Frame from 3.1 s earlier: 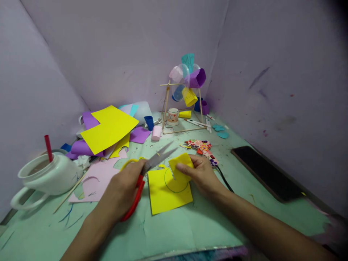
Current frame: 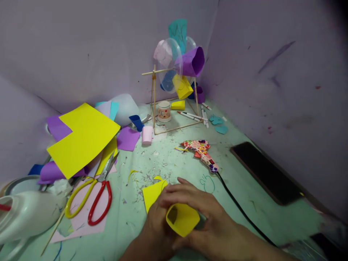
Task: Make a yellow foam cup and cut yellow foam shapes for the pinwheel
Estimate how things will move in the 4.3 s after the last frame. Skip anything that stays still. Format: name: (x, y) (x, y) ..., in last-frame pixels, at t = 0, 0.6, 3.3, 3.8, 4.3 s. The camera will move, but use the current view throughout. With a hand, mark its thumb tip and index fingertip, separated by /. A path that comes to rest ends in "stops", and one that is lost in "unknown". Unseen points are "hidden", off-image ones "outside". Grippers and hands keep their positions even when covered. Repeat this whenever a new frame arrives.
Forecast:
small yellow foam piece: (182, 218) (219, 203) (185, 204) (185, 211) (189, 209)
left hand: (190, 222)/(186, 198) (169, 217)/(175, 192) unknown
right hand: (170, 254)/(163, 202) (211, 214)/(210, 182) (195, 209)/(183, 187) (197, 209)/(187, 192) (201, 209)/(176, 189)

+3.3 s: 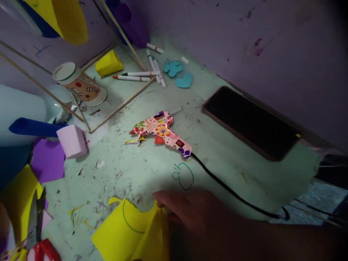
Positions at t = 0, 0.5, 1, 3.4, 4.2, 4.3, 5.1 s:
small yellow foam piece: (154, 236) (159, 239) (160, 246) hidden outside outside outside
right hand: (171, 227)/(148, 205) (175, 222)/(156, 207) (179, 227)/(132, 224) outside/(114, 255) unknown

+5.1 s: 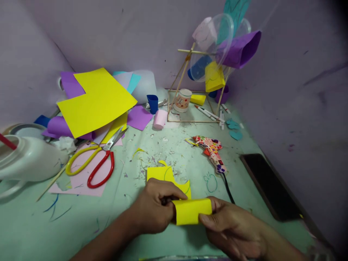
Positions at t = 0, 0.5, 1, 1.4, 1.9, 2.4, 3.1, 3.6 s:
small yellow foam piece: (192, 212) (192, 198) (193, 198) (197, 193) (194, 195) (210, 199) (199, 193) (196, 195)
left hand: (169, 205)/(187, 205) (178, 196)/(187, 197) (174, 201)/(191, 195) (183, 209)/(191, 184) (180, 192)/(176, 210) (184, 195)/(188, 188) (188, 209)/(194, 181) (185, 205)/(194, 183)
right hand: (199, 217)/(195, 230) (196, 216)/(184, 212) (195, 213)/(187, 216) (192, 191)/(191, 206) (186, 193)/(184, 209) (202, 210)/(200, 211) (195, 201)/(192, 205) (194, 207)/(191, 205)

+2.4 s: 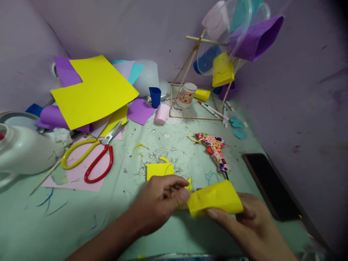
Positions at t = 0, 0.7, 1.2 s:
small yellow foam piece: (215, 199) (202, 192) (200, 194)
left hand: (187, 193)/(190, 186) (191, 208)/(198, 179) (188, 204)/(199, 182)
right hand: (205, 210)/(203, 211) (198, 200)/(195, 203) (198, 206)/(194, 204)

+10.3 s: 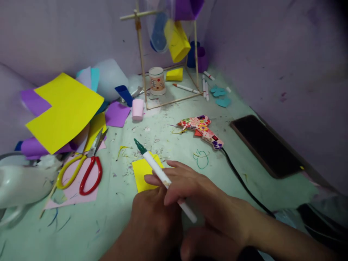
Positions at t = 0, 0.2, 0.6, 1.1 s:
small yellow foam piece: hidden hidden (153, 200) (167, 195)
white marker with green tip: (165, 180) (161, 184) (157, 191) (154, 191)
left hand: (184, 201)/(187, 201) (187, 207)/(189, 206) (137, 189)/(144, 187) (173, 202)/(177, 182)
right hand: (172, 260)/(166, 208) (173, 247)/(158, 203) (177, 246)/(160, 201) (170, 248)/(158, 204)

